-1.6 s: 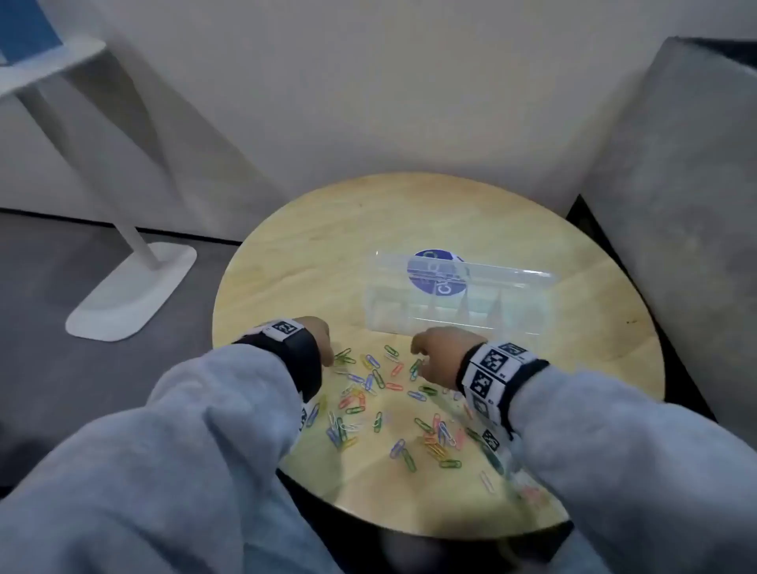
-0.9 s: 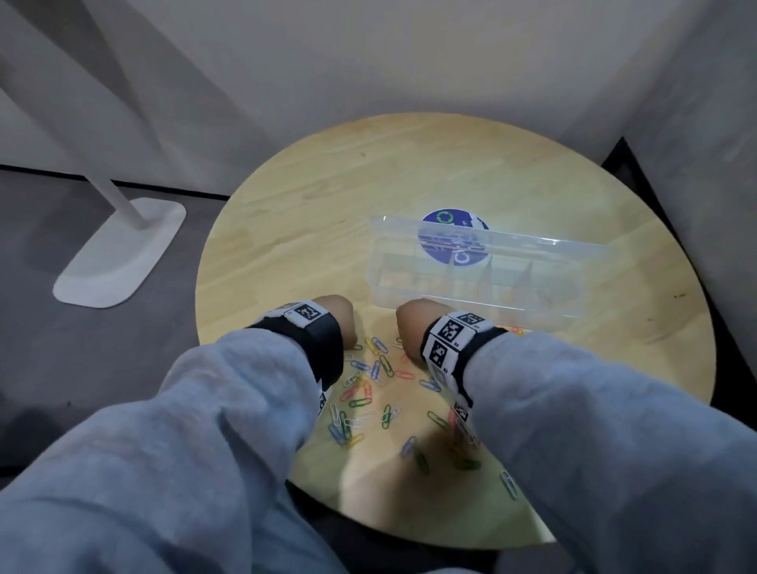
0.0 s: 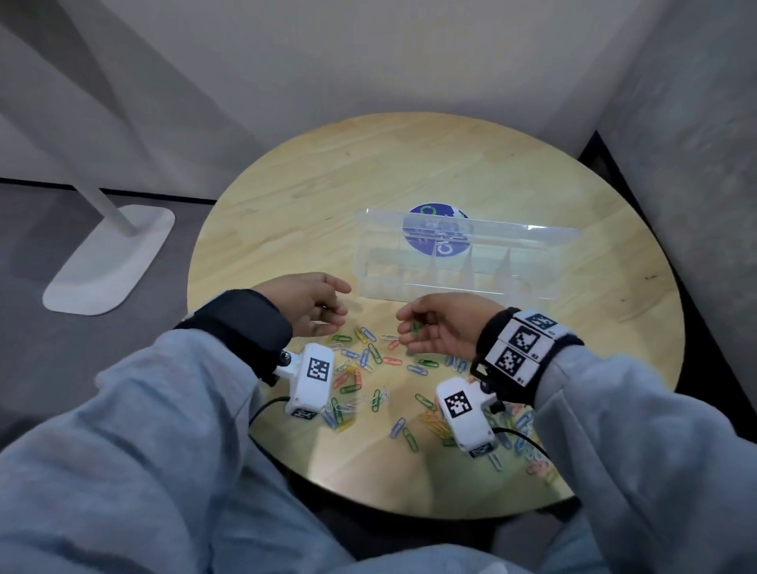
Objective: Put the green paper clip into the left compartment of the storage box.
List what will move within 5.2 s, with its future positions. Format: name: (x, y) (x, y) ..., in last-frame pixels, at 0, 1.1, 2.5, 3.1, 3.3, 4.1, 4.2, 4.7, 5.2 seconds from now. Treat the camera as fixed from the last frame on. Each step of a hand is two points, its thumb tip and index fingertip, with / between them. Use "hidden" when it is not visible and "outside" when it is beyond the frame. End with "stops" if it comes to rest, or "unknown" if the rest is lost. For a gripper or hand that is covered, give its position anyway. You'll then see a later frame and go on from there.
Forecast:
bunch of green paper clips: hidden hidden hidden hidden (348, 337) hidden hidden hidden (346, 307)
bunch of green paper clips: (416, 325) hidden hidden hidden hidden hidden hidden hidden (461, 348)
left hand: (335, 304)/(347, 292) (328, 318)/(336, 322) (351, 383)/(344, 382) (370, 372)/(362, 369) (360, 331)/(362, 332) (391, 401)/(365, 386) (393, 404)/(368, 392) (379, 386)/(374, 386) (353, 301)/(363, 308)
right hand: (408, 310)/(400, 318) (374, 354)/(373, 338) (439, 354)/(436, 362) (444, 367)/(443, 371) (433, 360)/(441, 351) (422, 400)/(433, 395) (421, 400)/(435, 396) (433, 378)/(444, 378) (447, 340)/(438, 341)

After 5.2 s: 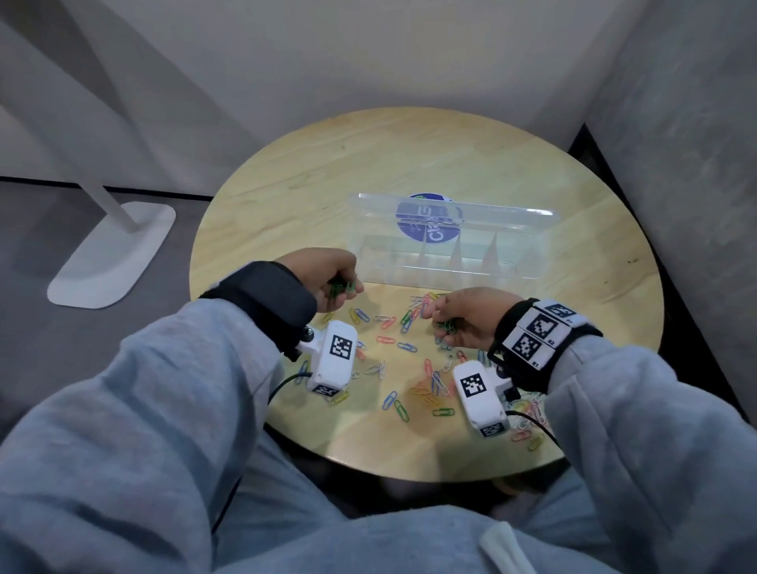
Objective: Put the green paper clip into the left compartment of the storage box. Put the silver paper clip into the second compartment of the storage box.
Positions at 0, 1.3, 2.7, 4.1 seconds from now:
bunch of green paper clips: (339, 286) (370, 254) stops
bunch of green paper clips: (448, 324) (376, 254) stops
left hand: (346, 280)/(355, 285) (348, 258)/(355, 256) (323, 312)/(328, 318) (337, 348)/(338, 342)
right hand: (435, 317)/(426, 317) (407, 318)/(396, 317) (383, 360)/(373, 352) (418, 332)/(417, 329)

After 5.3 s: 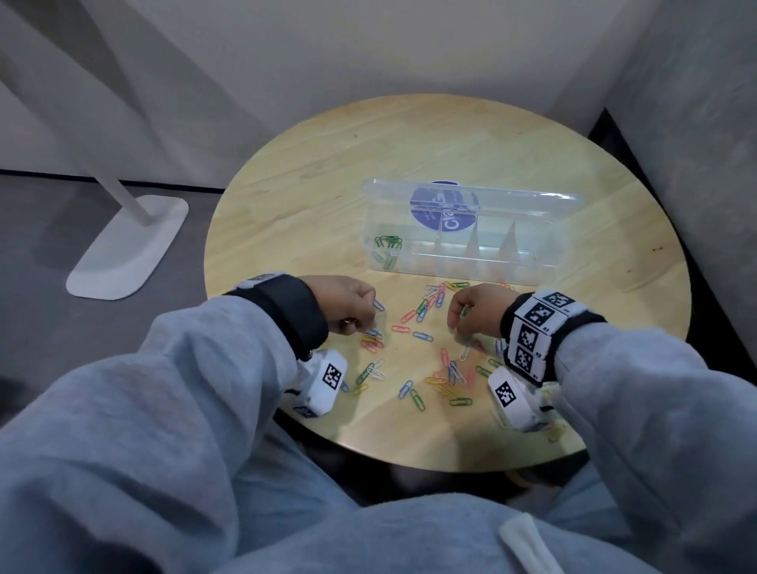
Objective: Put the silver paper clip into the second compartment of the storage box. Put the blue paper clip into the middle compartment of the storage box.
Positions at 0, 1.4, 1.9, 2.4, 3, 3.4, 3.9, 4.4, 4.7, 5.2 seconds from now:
bunch of silver paper clips: (348, 322) hidden (375, 303) (364, 292) (385, 243) (402, 228) (421, 247) stops
bunch of silver paper clips: hidden hidden hidden hidden (467, 259) (447, 253) (425, 247) stops
left hand: (363, 325)/(359, 311) (380, 365)/(377, 361) (385, 294)/(386, 289) (378, 275)/(392, 284) (394, 199)/(409, 228) (415, 182)/(425, 213) (380, 253)/(383, 253) (366, 338)/(356, 325) (373, 341)/(356, 334) (364, 329)/(372, 324)
right hand: (461, 332)/(452, 328) (456, 353)/(475, 355) (464, 372)/(471, 371) (470, 365)/(471, 369) (456, 254)/(449, 247) (436, 236)/(429, 225) (445, 301)/(430, 301) (419, 341)/(419, 318) (422, 337)/(421, 318) (435, 343)/(443, 346)

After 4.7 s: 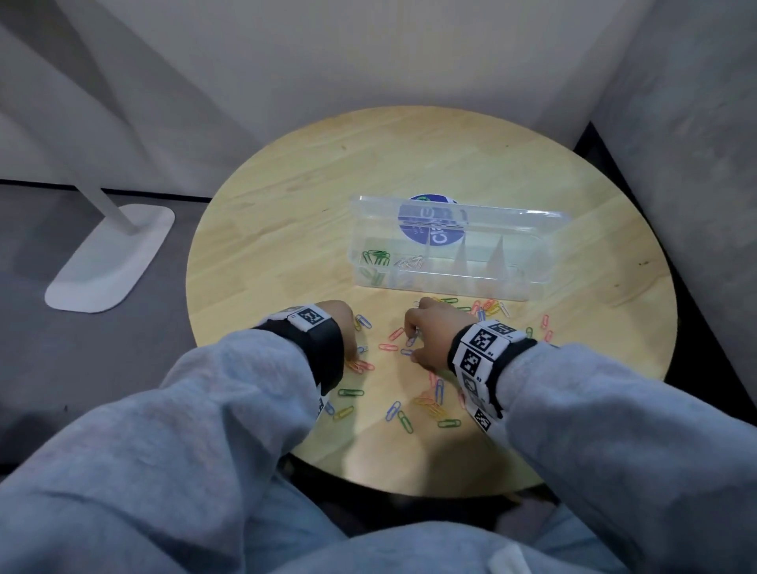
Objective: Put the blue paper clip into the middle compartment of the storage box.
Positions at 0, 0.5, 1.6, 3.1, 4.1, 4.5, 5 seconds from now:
bunch of blue paper clips: hidden hidden hidden hidden (449, 363) (462, 343) (442, 348)
left hand: (360, 360)/(343, 351) (350, 348)/(359, 343) (344, 350)/(369, 358) (364, 309)/(372, 313) (332, 329)/(349, 338) (339, 403)/(350, 396) (332, 395)/(335, 396)
right hand: (410, 356)/(409, 335) (423, 361)/(431, 365) (454, 389)/(450, 379) (397, 372)/(401, 369) (417, 363)/(424, 356) (450, 339)/(436, 341) (418, 345)/(414, 349)

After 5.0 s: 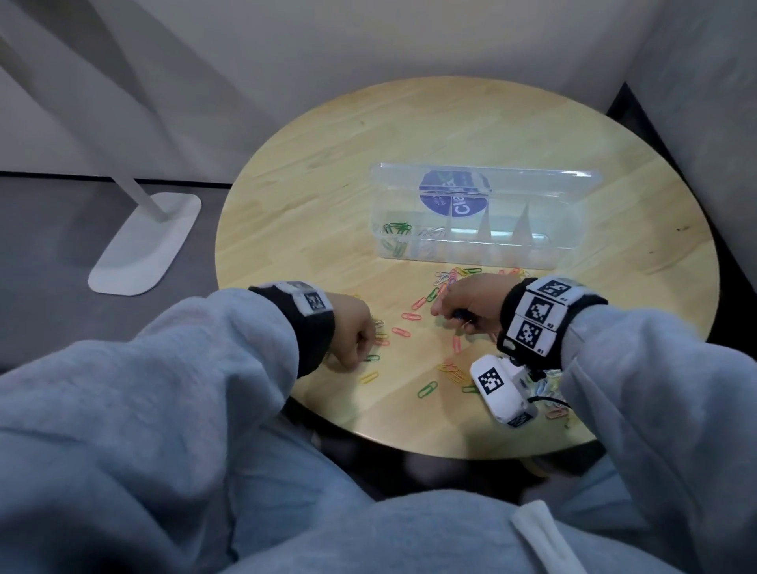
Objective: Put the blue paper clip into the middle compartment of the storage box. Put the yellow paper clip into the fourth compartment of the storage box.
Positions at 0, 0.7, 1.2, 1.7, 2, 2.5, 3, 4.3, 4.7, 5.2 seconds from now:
bunch of blue paper clips: hidden (257, 252) (336, 230) (431, 214) (462, 233) stops
bunch of blue paper clips: (465, 316) (451, 296) (440, 282) (485, 223) (466, 233) stops
bunch of yellow paper clips: hidden hidden hidden hidden hidden hidden hidden (426, 294) (442, 297) (462, 301)
left hand: (357, 361)/(360, 363) (253, 247)/(244, 231) (349, 202)/(358, 213) (452, 186)/(464, 195) (464, 174)/(487, 184) (343, 239)/(325, 246) (345, 308)/(345, 298) (346, 344)/(344, 334) (345, 326)/(350, 325) (355, 337)/(356, 330)
right hand: (441, 313)/(437, 316) (337, 343)/(329, 346) (410, 278)/(409, 270) (486, 222)/(481, 209) (498, 224)/(480, 211) (450, 286)/(443, 288) (389, 332)/(377, 333) (414, 293)/(410, 296) (375, 318)/(374, 314) (422, 311)/(431, 303)

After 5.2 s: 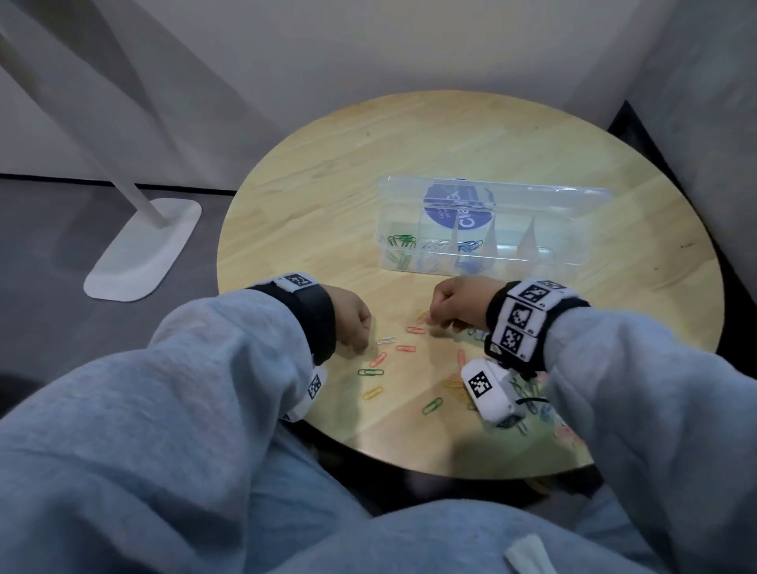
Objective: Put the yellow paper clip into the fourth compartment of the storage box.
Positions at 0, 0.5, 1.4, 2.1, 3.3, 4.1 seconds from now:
bunch of yellow paper clips: (469, 316) (492, 321) hidden (536, 335) hidden hidden
left hand: (359, 350)/(361, 343) (396, 349)/(392, 360) (396, 370)/(379, 370) (433, 315)/(450, 325) (456, 383)/(439, 376) (441, 327)/(440, 318)
right hand: (428, 324)/(438, 317) (489, 320)/(481, 321) (468, 389)/(477, 381) (526, 324)/(533, 321) (543, 370)/(536, 366) (548, 377)/(547, 377)

